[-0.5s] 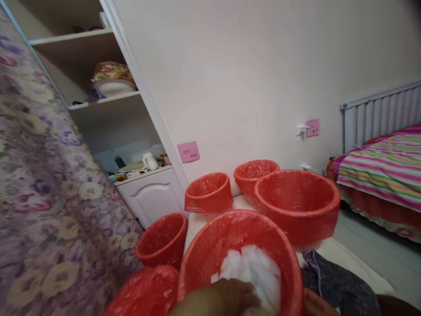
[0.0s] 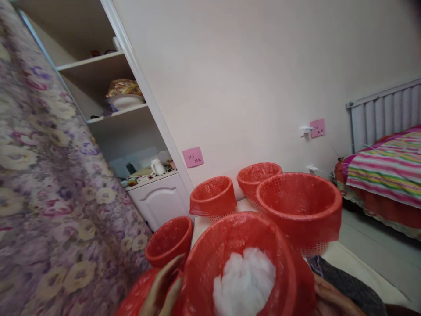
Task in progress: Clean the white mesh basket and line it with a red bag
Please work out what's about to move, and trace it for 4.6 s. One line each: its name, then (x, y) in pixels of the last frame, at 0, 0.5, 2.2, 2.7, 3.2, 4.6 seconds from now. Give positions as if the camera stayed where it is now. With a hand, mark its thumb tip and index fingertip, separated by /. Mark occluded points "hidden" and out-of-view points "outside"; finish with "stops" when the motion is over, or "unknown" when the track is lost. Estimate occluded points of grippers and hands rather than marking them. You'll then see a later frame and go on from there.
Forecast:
red bag with tissues: (242, 262) (240, 261) hidden (243, 282) (236, 267) (239, 268)
left hand: (188, 285)/(190, 258) (255, 273)/(248, 249) unknown

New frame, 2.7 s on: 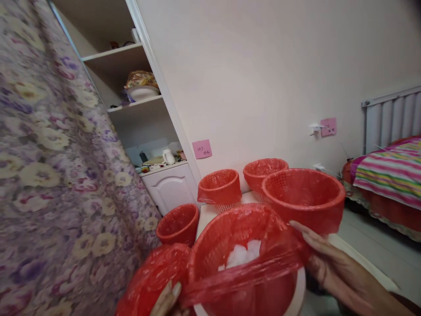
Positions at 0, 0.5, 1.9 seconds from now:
red bag with tissues: (247, 255) (240, 244) (243, 245)
right hand: (302, 240)/(293, 223) (276, 211)/(268, 200) (278, 218)/(271, 207)

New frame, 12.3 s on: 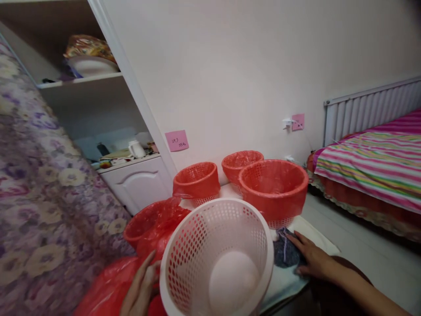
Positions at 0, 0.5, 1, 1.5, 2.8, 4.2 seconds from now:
white mesh basket: (218, 261) (230, 270) (223, 273) (231, 257) (239, 264) (241, 265)
gray cleaning cloth: (286, 248) (298, 213) (252, 228) (209, 299) (222, 314) (222, 273)
left hand: (150, 264)/(154, 253) (174, 265)/(175, 244) (164, 269)/(163, 251) (183, 267)/(180, 252) (194, 274)/(192, 258) (194, 274)/(192, 256)
right hand: (305, 272)/(287, 236) (303, 213)/(294, 195) (254, 224)/(242, 226) outside/(208, 276) outside/(206, 306) (215, 248)/(215, 253)

